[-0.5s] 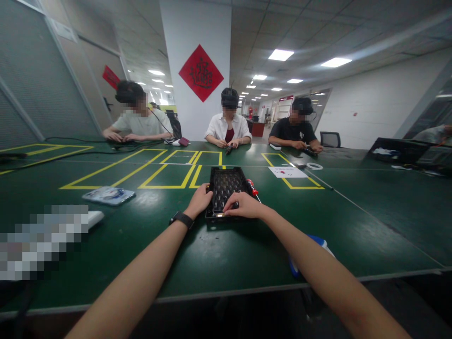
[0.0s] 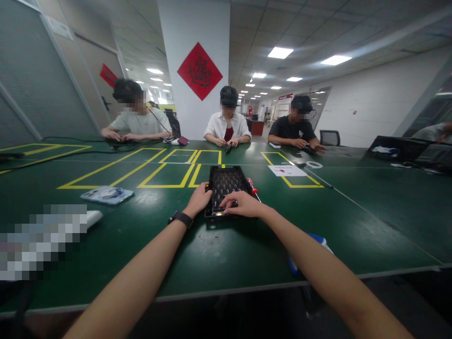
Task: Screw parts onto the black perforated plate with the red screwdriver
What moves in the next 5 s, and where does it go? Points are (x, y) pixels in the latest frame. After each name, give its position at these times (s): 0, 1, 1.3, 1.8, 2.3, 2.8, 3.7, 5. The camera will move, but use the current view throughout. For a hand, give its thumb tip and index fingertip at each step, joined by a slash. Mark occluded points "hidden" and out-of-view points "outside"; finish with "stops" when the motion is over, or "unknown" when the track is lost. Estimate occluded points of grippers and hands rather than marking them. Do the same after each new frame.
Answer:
right hand: (226, 213)/(222, 208) (227, 213)/(223, 211) (226, 213)/(223, 211) (226, 213)/(223, 211) (226, 213)/(223, 211) (226, 213)/(224, 211) (226, 213)/(224, 211) (237, 200)/(229, 195)

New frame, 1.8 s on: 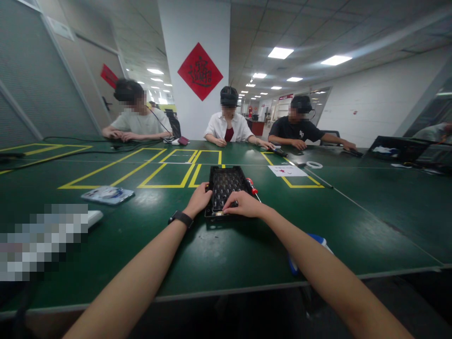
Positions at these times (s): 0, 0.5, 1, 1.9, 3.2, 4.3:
right hand: (227, 213)/(223, 211) (226, 213)/(224, 211) (227, 213)/(224, 211) (226, 213)/(224, 211) (237, 200)/(230, 195) (234, 202)/(230, 203)

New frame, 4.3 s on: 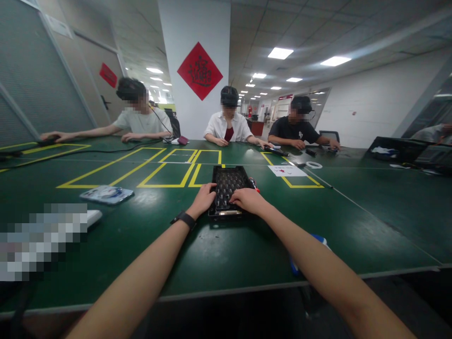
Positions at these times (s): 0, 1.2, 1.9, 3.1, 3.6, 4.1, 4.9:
right hand: (235, 202)/(231, 203) (223, 206)/(220, 207) (222, 208)/(220, 212) stops

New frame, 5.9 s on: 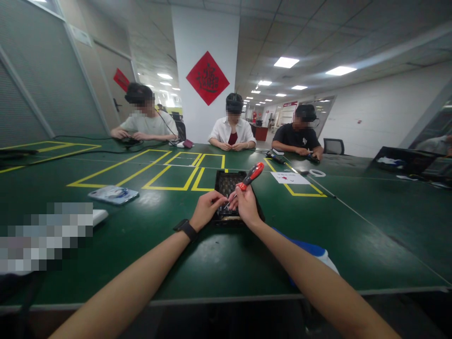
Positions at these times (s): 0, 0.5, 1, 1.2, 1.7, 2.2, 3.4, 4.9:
left hand: (226, 200)/(225, 203) (231, 207)/(229, 207) (232, 211)/(228, 209) (232, 208)/(232, 204) (230, 206)/(231, 208) (230, 207)/(230, 207) stops

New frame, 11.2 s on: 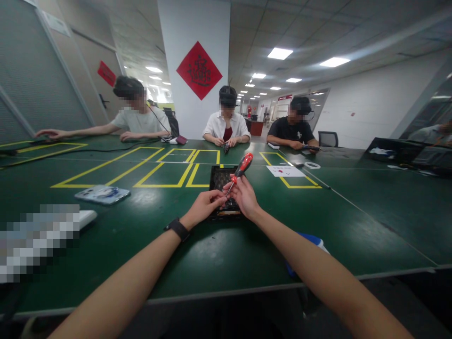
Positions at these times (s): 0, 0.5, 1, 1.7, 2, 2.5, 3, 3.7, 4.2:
red and black screwdriver: (239, 172) (237, 173) (238, 173) (241, 173) (251, 173) (245, 176) (251, 176) stops
left hand: (226, 201)/(225, 203) (226, 200)/(225, 204) (225, 202)/(224, 202) (223, 197)/(225, 199) (214, 191)/(217, 187) (214, 192)/(217, 191) (222, 198)/(220, 192) (220, 196)/(222, 194) (220, 196)/(223, 190)
right hand: (239, 179)/(232, 177) (238, 180)/(233, 175) (238, 180)/(234, 176) (237, 180)/(234, 175) (245, 177)/(245, 172) (237, 181)/(240, 178) (247, 176)/(248, 174) (248, 176)/(247, 175) (244, 178)/(245, 175)

